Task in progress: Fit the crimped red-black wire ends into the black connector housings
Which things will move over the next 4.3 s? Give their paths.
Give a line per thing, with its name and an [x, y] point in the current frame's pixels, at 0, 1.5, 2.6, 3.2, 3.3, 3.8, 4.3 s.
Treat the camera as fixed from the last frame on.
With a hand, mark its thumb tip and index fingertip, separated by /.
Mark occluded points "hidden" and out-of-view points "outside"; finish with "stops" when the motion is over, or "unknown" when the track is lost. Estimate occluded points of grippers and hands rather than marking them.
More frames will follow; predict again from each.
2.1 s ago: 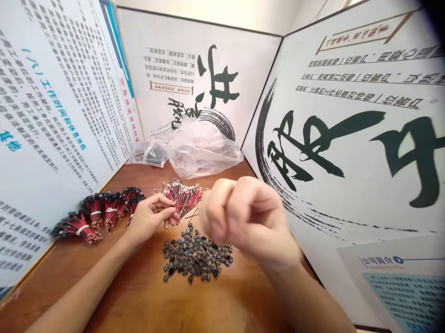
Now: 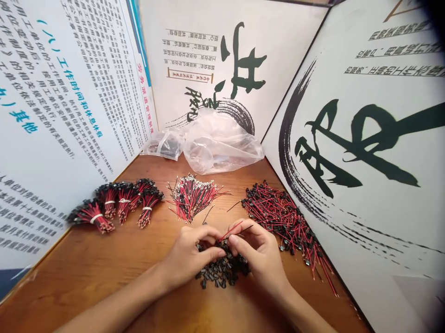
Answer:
black connector housing: [218, 241] [218, 240] [239, 203] [243, 206] hidden hidden hidden
red crimped wire: [232, 231] [232, 235] [232, 206] [251, 210] hidden hidden hidden
left hand: [226, 251]/[224, 245] [217, 246]/[226, 237] [207, 228]/[212, 222] [205, 225]/[210, 223] [201, 221]/[206, 219] [189, 222]/[198, 225] [196, 222]/[199, 226]
right hand: [229, 236]/[232, 237] [222, 237]/[226, 240] [238, 212]/[239, 208] [238, 216]/[237, 221] [259, 204]/[256, 206] [217, 208]/[212, 210] [227, 223]/[223, 220]

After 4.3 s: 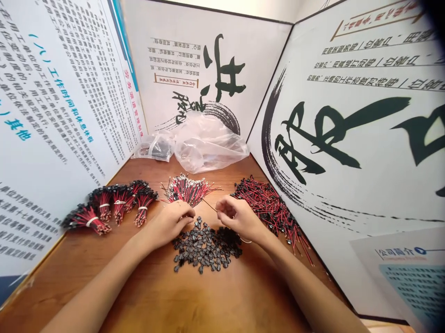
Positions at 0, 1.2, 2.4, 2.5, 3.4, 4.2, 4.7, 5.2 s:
black connector housing: hidden hidden [206, 227] [205, 227] [206, 227] [205, 222] [207, 226] [187, 202]
black crimped wire: [211, 206] hidden [218, 222] [218, 222] [217, 227] [219, 225] [223, 230] [199, 203]
left hand: [191, 217]/[195, 221] [194, 211]/[195, 211] [207, 229]/[206, 222] [207, 228]/[207, 221] [213, 236]/[202, 228] [207, 221]/[207, 222] [211, 224]/[208, 225] [190, 204]/[188, 203]
right hand: [219, 215]/[216, 213] [186, 264]/[171, 263] [211, 226]/[211, 225] [211, 226]/[210, 226] [213, 228]/[214, 232] [211, 224]/[212, 229] [209, 226]/[211, 232] [213, 198]/[206, 197]

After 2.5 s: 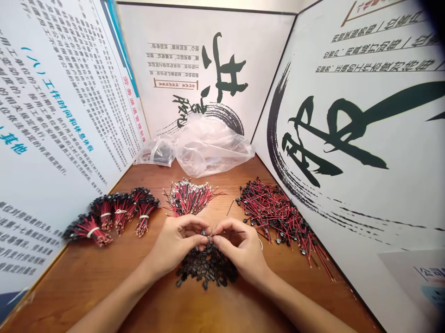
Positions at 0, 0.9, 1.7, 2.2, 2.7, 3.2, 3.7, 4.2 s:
black connector housing: [208, 238] [208, 239] [207, 233] [209, 237] [189, 211] [186, 210] [194, 221] [204, 232]
black crimped wire: [221, 233] [221, 239] [222, 236] [228, 242] [201, 211] [196, 212] [204, 223] [218, 242]
red crimped wire: hidden hidden hidden hidden hidden hidden [219, 208] [221, 225]
left hand: [210, 240]/[210, 232] [216, 249]/[204, 240] [209, 232]/[210, 233] [213, 236]/[211, 236] [191, 213]/[189, 211] [186, 210]/[186, 208] [197, 222]/[195, 218] [209, 233]/[208, 229]
right hand: [213, 237]/[213, 237] [216, 240]/[217, 246] [213, 235]/[215, 240] [211, 238]/[214, 244] [217, 203]/[209, 202] [218, 204]/[216, 206] [225, 210]/[220, 210] [218, 228]/[221, 225]

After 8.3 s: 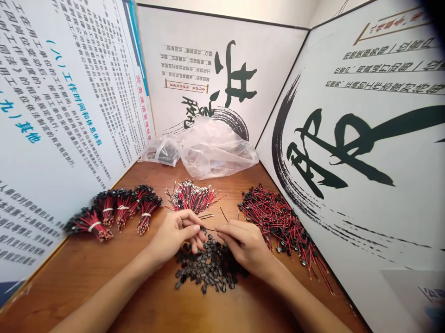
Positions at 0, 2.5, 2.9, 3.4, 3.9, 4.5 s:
red crimped wire: hidden hidden hidden hidden [238, 218] [226, 210]
left hand: [207, 226]/[201, 228] [191, 219]/[191, 221] [190, 229]/[194, 234] [191, 230]/[193, 237] [195, 229]/[207, 226] [202, 230]/[205, 233]
right hand: [221, 232]/[214, 235] [216, 200]/[229, 205] [224, 197]/[220, 199] [227, 199]/[224, 200] [239, 207]/[235, 210] [234, 214]/[235, 216]

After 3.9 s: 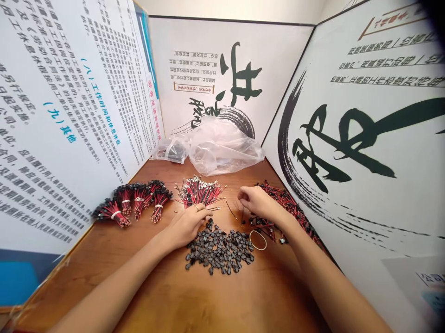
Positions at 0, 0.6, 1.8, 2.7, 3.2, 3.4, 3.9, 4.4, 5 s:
black connector housing: hidden hidden [219, 225] [219, 223] [219, 223] [219, 222] [218, 223] [217, 227] [210, 213]
red crimped wire: [243, 211] [232, 204] [234, 219] [234, 218] [234, 218] [235, 219] [235, 219] [232, 224] [217, 210]
left hand: [203, 219]/[213, 217] [208, 220]/[211, 223] [219, 226]/[216, 226] [219, 226]/[222, 222] [220, 227]/[220, 222] [219, 226]/[216, 222] [220, 226]/[218, 223] [216, 226]/[220, 228] [211, 216]/[213, 215]
right hand: [244, 200]/[240, 203] [239, 207]/[240, 209] [225, 223]/[229, 224] [225, 221]/[226, 221] [224, 222]/[224, 223] [223, 222]/[225, 224] [223, 223]/[227, 227] [220, 226]/[225, 230] [237, 212]/[236, 216]

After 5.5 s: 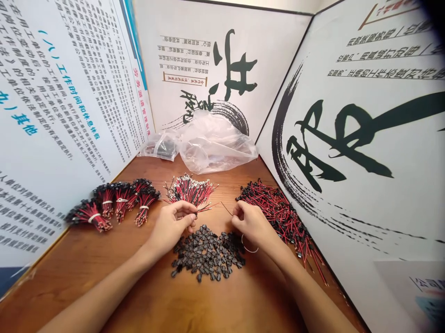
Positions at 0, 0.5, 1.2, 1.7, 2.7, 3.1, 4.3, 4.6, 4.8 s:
black connector housing: [195, 214] [204, 222] [204, 224] [204, 225] [205, 230] [201, 220] hidden hidden hidden
red crimped wire: [227, 210] [218, 214] [222, 214] [221, 219] [220, 225] [213, 218] hidden hidden hidden
black crimped wire: hidden hidden hidden hidden hidden hidden [202, 214] [211, 217] [212, 214]
left hand: [200, 216]/[197, 214] [207, 223]/[205, 220] [208, 227]/[205, 223] [208, 227]/[205, 223] [209, 232]/[206, 230] [204, 223]/[201, 221] [194, 221]/[195, 222] [192, 234]/[200, 234] [190, 233]/[193, 234]
right hand: [237, 218]/[232, 216] [212, 223]/[213, 220] [211, 222]/[215, 220] [211, 222]/[216, 221] [205, 230]/[211, 231] [219, 216]/[220, 221] [214, 212]/[213, 213] [223, 220]/[220, 223] [223, 219]/[214, 216]

